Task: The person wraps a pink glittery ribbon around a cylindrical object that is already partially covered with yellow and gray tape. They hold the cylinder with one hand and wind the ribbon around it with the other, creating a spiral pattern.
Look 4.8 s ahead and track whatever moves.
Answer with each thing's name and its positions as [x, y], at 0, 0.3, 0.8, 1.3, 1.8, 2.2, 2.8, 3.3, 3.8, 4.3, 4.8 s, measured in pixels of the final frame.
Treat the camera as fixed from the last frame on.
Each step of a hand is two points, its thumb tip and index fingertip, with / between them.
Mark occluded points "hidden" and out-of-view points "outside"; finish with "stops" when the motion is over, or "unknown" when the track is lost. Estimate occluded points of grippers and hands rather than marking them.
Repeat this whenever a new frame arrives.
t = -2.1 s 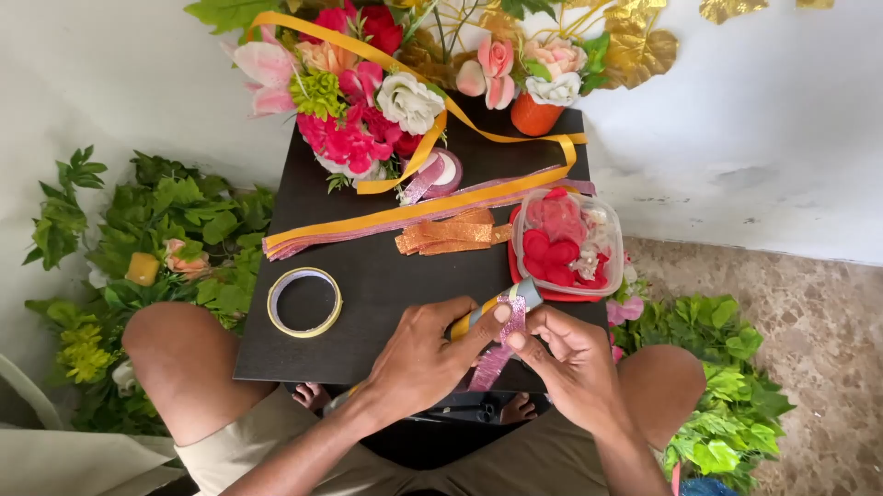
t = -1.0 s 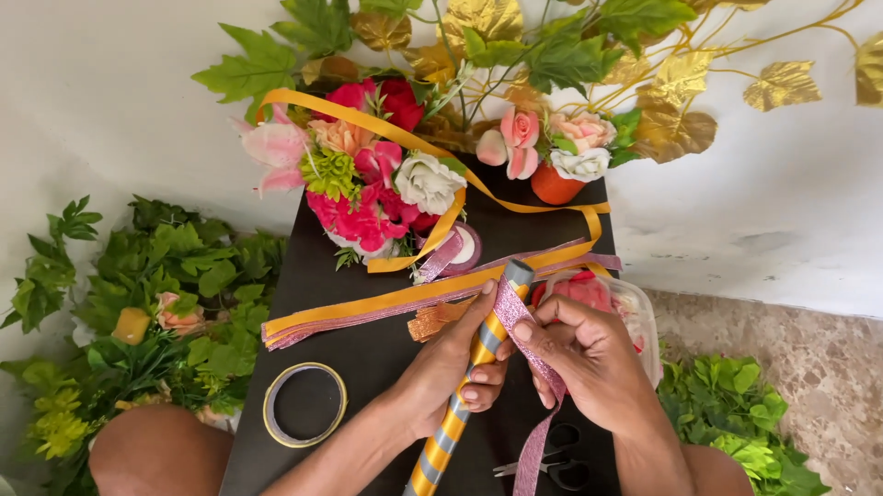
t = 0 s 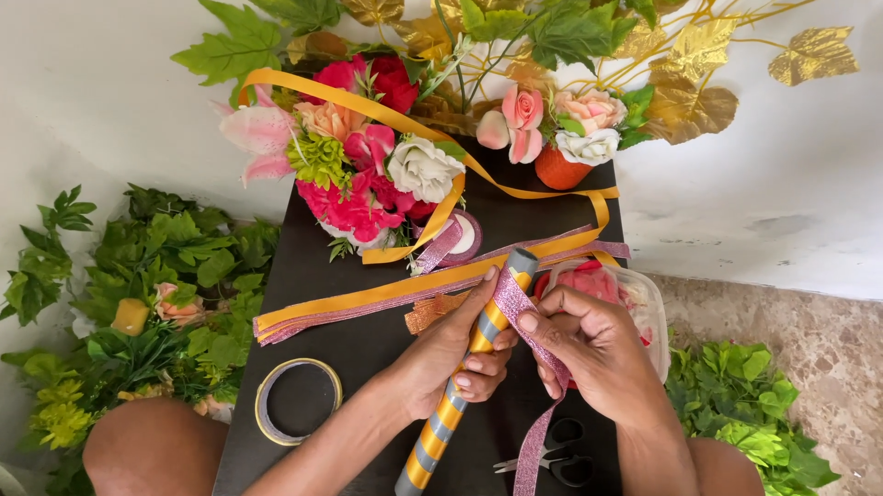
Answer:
gray tube with yellow spiral stripes: [465, 372] [463, 373] [463, 380] [464, 383] [464, 384] [483, 371] [479, 365] [473, 364] [474, 368] [473, 374] [470, 378]
left hand: [494, 269]/[494, 345] [492, 267]/[491, 343] [496, 274]/[488, 351] [496, 276]/[486, 354] [498, 280]/[483, 356] [506, 286]/[537, 353] [515, 289]/[503, 354] [501, 274]/[494, 345] [499, 272]/[493, 348] [499, 276]/[491, 351] [499, 288]/[487, 353]
right hand: [524, 320]/[531, 340] [524, 321]/[530, 342] [522, 322]/[530, 342] [518, 324]/[525, 341] [520, 325]/[497, 321] [533, 314]/[519, 313] [524, 314]/[504, 301] [524, 319]/[526, 339] [524, 317]/[530, 340] [523, 318]/[520, 334] [518, 320]/[524, 335]

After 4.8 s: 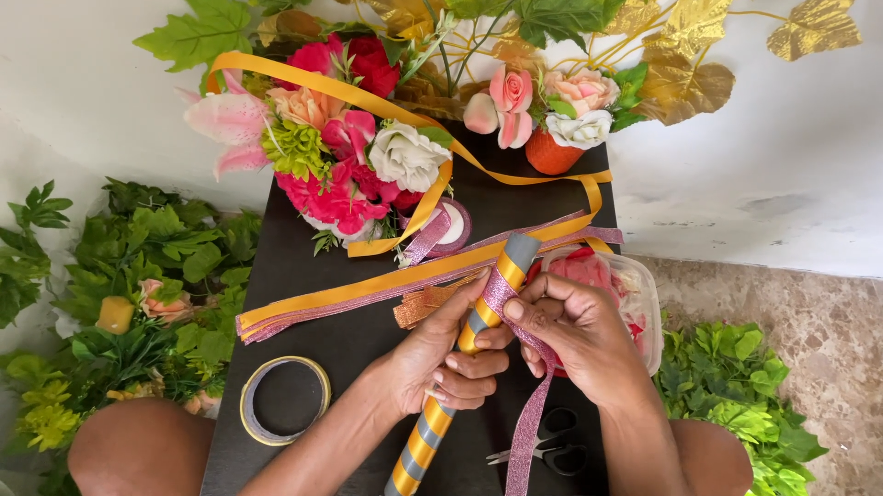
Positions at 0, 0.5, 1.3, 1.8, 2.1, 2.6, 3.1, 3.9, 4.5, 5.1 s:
gray tube with yellow spiral stripes: [459, 369] [458, 371] [470, 350] [461, 346] [461, 350] [461, 357] [461, 363] [470, 344] [469, 343] [511, 307]
pink glitter ribbon strip: [548, 358] [548, 358] [548, 356] [549, 361] [548, 361] [546, 362] [548, 366] [549, 357] [547, 358] [515, 371]
left hand: [488, 276]/[477, 343] [487, 280]/[475, 346] [503, 273]/[487, 347] [482, 259]/[476, 340] [482, 261]/[475, 343] [481, 266]/[473, 345] [485, 276]/[470, 354] [505, 278]/[494, 350] [510, 289]/[486, 353] [527, 317]/[487, 356]
right hand: [508, 309]/[514, 324] [511, 311]/[490, 305] [511, 304]/[497, 295] [512, 309]/[510, 325] [510, 308]/[511, 325] [508, 308]/[509, 325] [509, 319]/[496, 299] [513, 308]/[493, 286] [511, 309]/[493, 299] [563, 285]/[562, 248]

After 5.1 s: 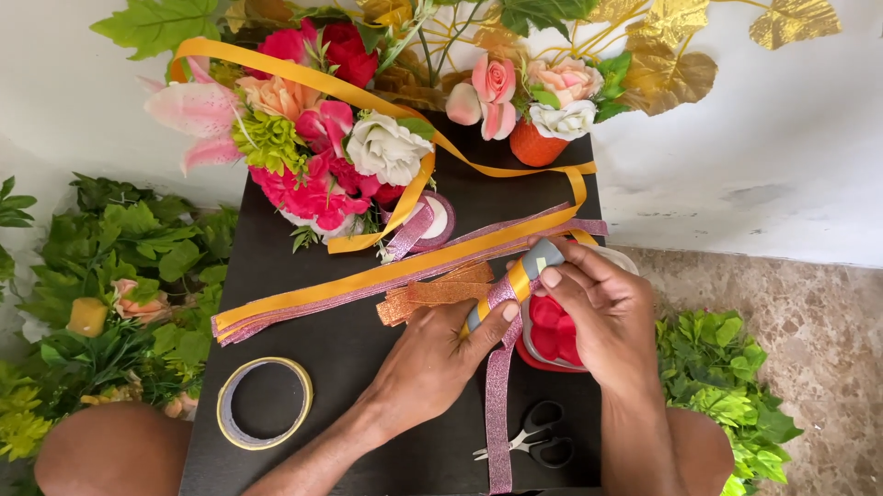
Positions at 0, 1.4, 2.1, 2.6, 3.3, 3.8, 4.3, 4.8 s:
gray tube with yellow spiral stripes: [494, 300] [443, 335] [439, 340] [440, 343] [448, 351] [459, 329] [450, 326] [450, 332]
pink glitter ribbon strip: [498, 365] [515, 345] [512, 340] [514, 343] [522, 356] [528, 347] stops
left hand: [510, 310]/[471, 350] [467, 254]/[466, 332] [464, 255]/[454, 333] [466, 258]/[453, 335] [473, 271]/[466, 356] [488, 270]/[465, 345] [470, 254]/[458, 336] [466, 257]/[456, 338]
right hand: [546, 277]/[545, 239] [491, 308]/[495, 329] [488, 304]/[495, 321] [486, 307]/[493, 319] [487, 318]/[472, 315] [494, 302]/[475, 283] [494, 305]/[496, 328] [495, 304]/[491, 320]

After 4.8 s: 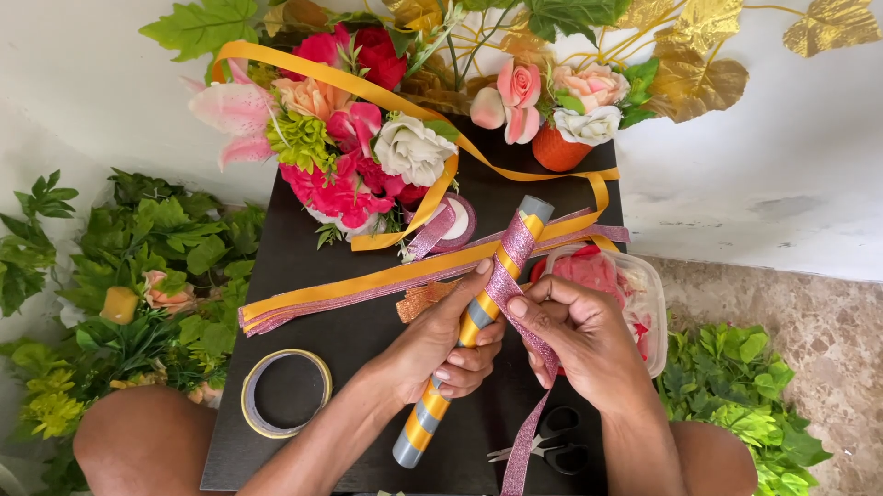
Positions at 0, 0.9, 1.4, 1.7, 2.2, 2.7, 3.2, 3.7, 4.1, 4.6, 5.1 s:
gray tube with yellow spiral stripes: [470, 332] [472, 341] [476, 342] [484, 321] [485, 323] [476, 319] [479, 325] [479, 330] [479, 332] [476, 339] [489, 320]
left hand: [488, 258]/[476, 338] [487, 267]/[471, 345] [490, 272]/[485, 358] [503, 271]/[500, 348] [507, 275]/[498, 348] [490, 260]/[490, 338] [492, 258]/[491, 341] [490, 261]/[488, 342] [485, 262]/[480, 344] [483, 268]/[475, 347] [510, 277]/[499, 350]
right hand: [515, 306]/[511, 322] [511, 311]/[511, 307] [512, 316]/[493, 299] [512, 299]/[506, 302] [515, 299]/[507, 301] [511, 307]/[508, 323] [512, 308]/[512, 328] [507, 309]/[507, 327] [505, 311]/[508, 325] [504, 312]/[498, 317] [509, 301]/[507, 312]

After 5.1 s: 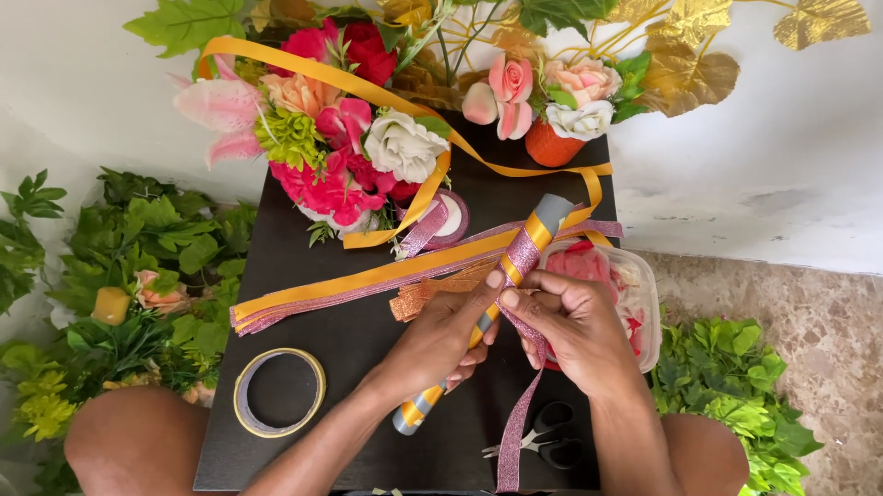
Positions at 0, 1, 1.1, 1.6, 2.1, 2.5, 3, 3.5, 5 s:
gray tube with yellow spiral stripes: [481, 316] [470, 309] [470, 311] [471, 317] [471, 321] [471, 326] [480, 324] [491, 302] [473, 297]
left hand: [502, 273]/[492, 345] [477, 250]/[479, 332] [476, 250]/[479, 332] [475, 253]/[476, 335] [470, 254]/[474, 342] [455, 256]/[467, 348] [483, 266]/[492, 359] [499, 272]/[497, 342] [472, 251]/[479, 328]
right hand: [501, 296]/[499, 307] [503, 307]/[502, 322] [501, 305]/[502, 322] [499, 306]/[502, 324] [495, 308]/[500, 326] [495, 315]/[496, 303] [503, 317]/[486, 305] [507, 298]/[504, 303] [500, 302]/[499, 310]

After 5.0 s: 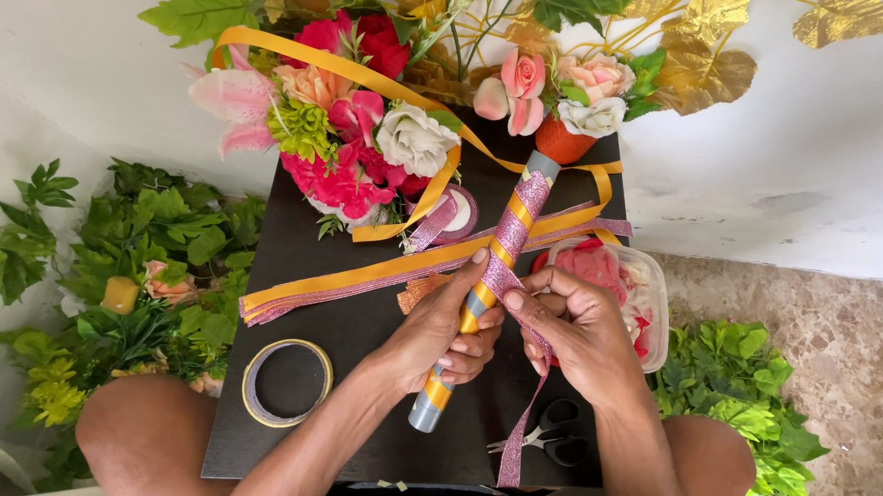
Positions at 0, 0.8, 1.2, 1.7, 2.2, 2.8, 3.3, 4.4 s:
gray tube with yellow spiral stripes: [483, 292] [486, 299] [488, 304] [488, 309] [506, 290] [505, 291] [489, 285] [492, 296]
left hand: [482, 246]/[488, 324] [480, 249]/[481, 328] [481, 254]/[476, 330] [481, 262]/[474, 333] [506, 267]/[510, 338] [513, 270]/[503, 339] [491, 247]/[492, 326] [462, 251]/[482, 335]
right hand: [509, 298]/[508, 307] [506, 301]/[508, 306] [507, 304]/[509, 301] [505, 306]/[495, 301] [514, 289]/[504, 286] [515, 295]/[506, 293] [515, 300]/[512, 311] [511, 302]/[511, 312]

